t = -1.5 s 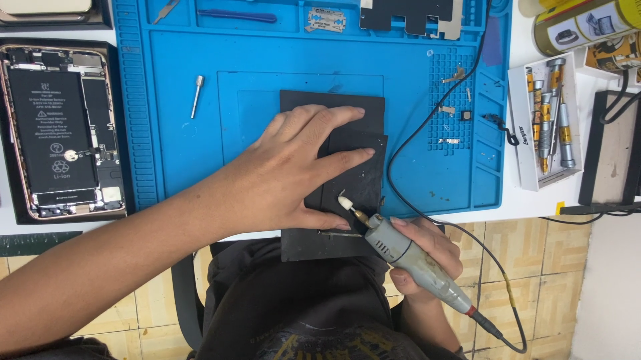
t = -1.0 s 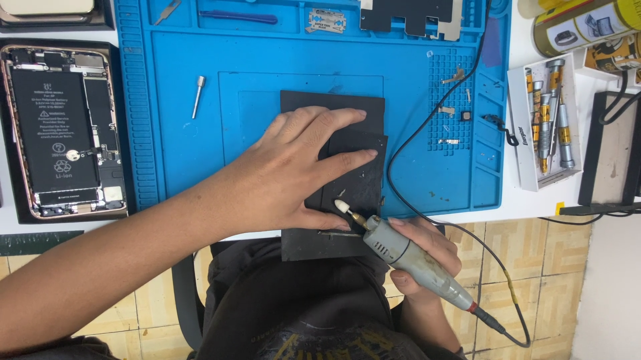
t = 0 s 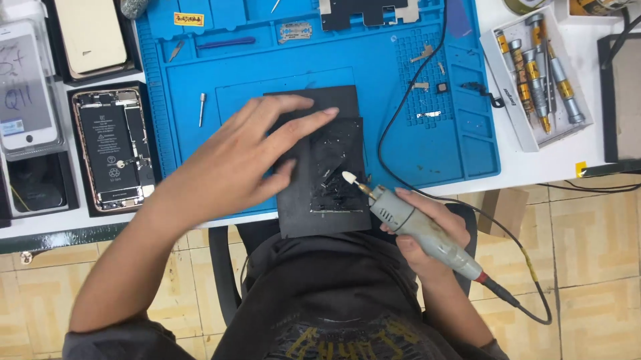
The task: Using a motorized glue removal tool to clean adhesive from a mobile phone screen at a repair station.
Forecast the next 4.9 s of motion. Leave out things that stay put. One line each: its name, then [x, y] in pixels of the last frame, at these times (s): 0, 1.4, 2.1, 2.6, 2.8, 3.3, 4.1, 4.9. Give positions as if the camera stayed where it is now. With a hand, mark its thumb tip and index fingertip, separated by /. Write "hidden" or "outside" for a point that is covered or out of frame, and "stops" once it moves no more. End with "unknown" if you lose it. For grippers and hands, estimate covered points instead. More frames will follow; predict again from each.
grey motorized glue removal tool: [420, 229] [398, 228] [391, 233] [387, 237] [386, 238] [397, 232] [399, 230] [386, 224]
left hand: [292, 162]/[330, 115] [304, 191]/[329, 131] [303, 194]/[326, 125] [303, 195]/[326, 121] [302, 195]/[325, 121] [302, 196]/[325, 120] [302, 195]/[323, 117] [300, 193]/[321, 127]
right hand: [399, 240]/[403, 194] [373, 238]/[381, 193] [369, 244]/[373, 198] [365, 249]/[369, 202] [365, 250]/[367, 205] [376, 244]/[380, 199] [377, 231]/[401, 194] [360, 225]/[383, 187]

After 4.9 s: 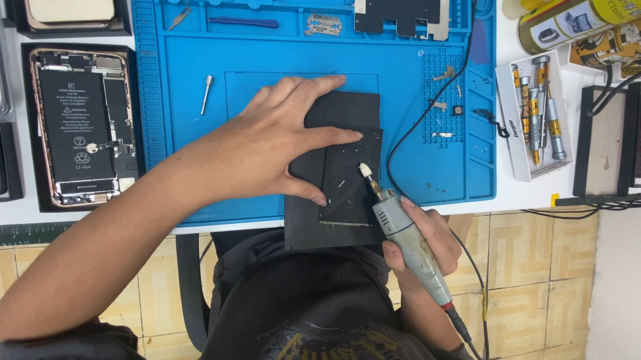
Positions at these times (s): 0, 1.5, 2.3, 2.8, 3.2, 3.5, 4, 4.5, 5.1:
grey motorized glue removal tool: [410, 245] [402, 251] [399, 255] [396, 259] [395, 260] [394, 260] [394, 262] [394, 262] [426, 239]
left hand: [321, 205]/[356, 138] [320, 206]/[355, 130] [319, 206]/[355, 130] [320, 206]/[354, 130] [319, 206]/[354, 129] [319, 206]/[354, 130] [319, 206]/[354, 130] [319, 205]/[355, 130] [322, 200]/[350, 178]
right hand: [385, 244]/[406, 205] [379, 256]/[400, 212] [377, 262]/[392, 216] [371, 266]/[389, 219] [370, 269]/[387, 220] [369, 271]/[385, 221] [369, 272]/[383, 223] [370, 275]/[383, 222] [407, 240]/[428, 199]

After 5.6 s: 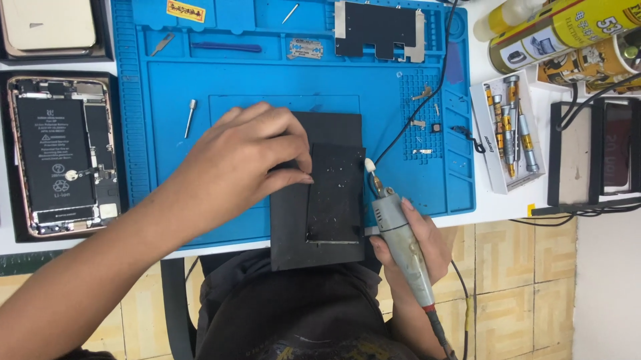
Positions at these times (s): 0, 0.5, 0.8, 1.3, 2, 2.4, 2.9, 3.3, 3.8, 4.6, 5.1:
grey motorized glue removal tool: [402, 245] [395, 238] [392, 239] [393, 240] [392, 243] [392, 246] [391, 247] [390, 248] [390, 249] [388, 252] [387, 254]
left hand: [308, 183]/[305, 173] [304, 188]/[301, 182] [300, 189]/[299, 185] [304, 187]/[298, 183] [305, 187]/[297, 183] [306, 191]/[299, 183] [304, 192]/[297, 184] [305, 192]/[297, 184] [303, 193]/[296, 183] stops
right hand: [372, 238]/[406, 207] [367, 235]/[400, 205] [366, 236]/[397, 206] [366, 240]/[394, 207] [365, 245]/[393, 210] [366, 249]/[393, 212] [364, 252]/[391, 215] [364, 255]/[390, 215] [363, 256]/[389, 217] [360, 262]/[386, 218] [360, 264]/[383, 220]

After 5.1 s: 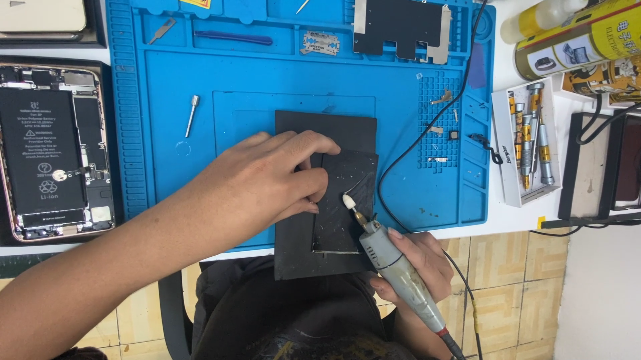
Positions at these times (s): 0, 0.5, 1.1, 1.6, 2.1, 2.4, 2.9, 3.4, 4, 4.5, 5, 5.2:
grey motorized glue removal tool: [399, 272] [397, 274] [394, 278] [392, 280] [390, 281] [387, 284] [385, 285] [382, 288] [402, 279] [428, 270] [426, 256] [422, 251]
left hand: [311, 206]/[310, 197] [311, 206]/[309, 197] [310, 206]/[309, 196] [310, 210]/[304, 201] [311, 210]/[300, 202] [310, 209]/[303, 200] [310, 209]/[301, 201] [310, 208]/[303, 200] [310, 206]/[302, 202] [331, 202]/[326, 196] [356, 210]/[359, 181] [332, 210]/[342, 176]
right hand: [370, 281]/[396, 235] [368, 284]/[392, 237] [368, 289]/[389, 240] [366, 293]/[387, 242] [362, 296]/[384, 244] [361, 297]/[381, 245] [360, 300]/[381, 247] [356, 303]/[375, 249] [392, 303]/[392, 242] [402, 275]/[431, 229] [398, 254]/[427, 217] [392, 247]/[422, 215]

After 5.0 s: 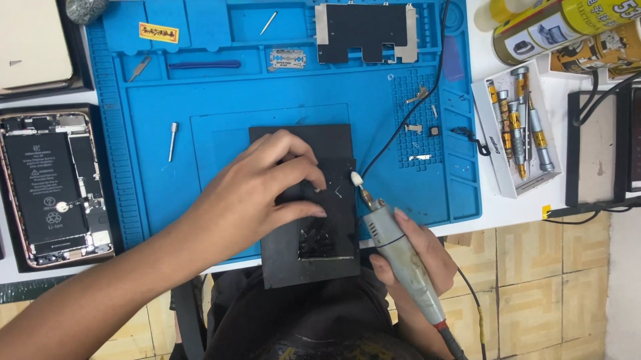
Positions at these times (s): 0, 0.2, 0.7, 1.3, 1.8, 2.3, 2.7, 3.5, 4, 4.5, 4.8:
grey motorized glue removal tool: [400, 258] [397, 253] [389, 254] [387, 258] [385, 261] [382, 263] [381, 265] [380, 269] [379, 270] [377, 272] [374, 274]
left hand: [322, 218]/[320, 190] [299, 219]/[303, 186] [294, 211]/[297, 176] [292, 214]/[294, 183] [292, 217]/[292, 183] [291, 218]/[291, 185] stops
right hand: [371, 257]/[401, 218] [367, 251]/[396, 216] [363, 256]/[391, 221] [358, 263]/[387, 224] [356, 269]/[383, 226] [354, 273]/[379, 227] [353, 277]/[378, 229] [352, 281]/[374, 232] [350, 284]/[372, 233] [348, 287]/[368, 234] [346, 288]/[366, 238]

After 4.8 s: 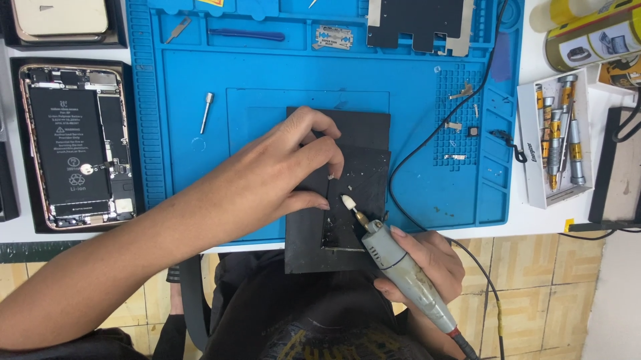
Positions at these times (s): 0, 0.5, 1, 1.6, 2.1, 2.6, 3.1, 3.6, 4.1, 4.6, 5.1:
grey motorized glue removal tool: [405, 272] [403, 273] [402, 275] [403, 277] [407, 278] [439, 266] [421, 261] [415, 262] [412, 264] [412, 267] [408, 270]
left hand: [324, 208]/[333, 175] [326, 208]/[332, 175] [324, 209]/[333, 176] [324, 208]/[333, 175] [324, 210]/[332, 180] [342, 222]/[343, 201] [339, 215]/[333, 205] [341, 202]/[334, 198] [325, 171]/[325, 166] [333, 175]/[340, 163] [333, 173]/[333, 170]
right hand: [374, 282]/[398, 234] [374, 288]/[395, 235] [372, 289]/[395, 238] [371, 293]/[394, 239] [377, 300]/[394, 238] [414, 270]/[443, 223] [390, 253]/[427, 217] [385, 254]/[420, 221] [383, 259]/[416, 223] [382, 269]/[412, 226] [378, 274]/[407, 227]

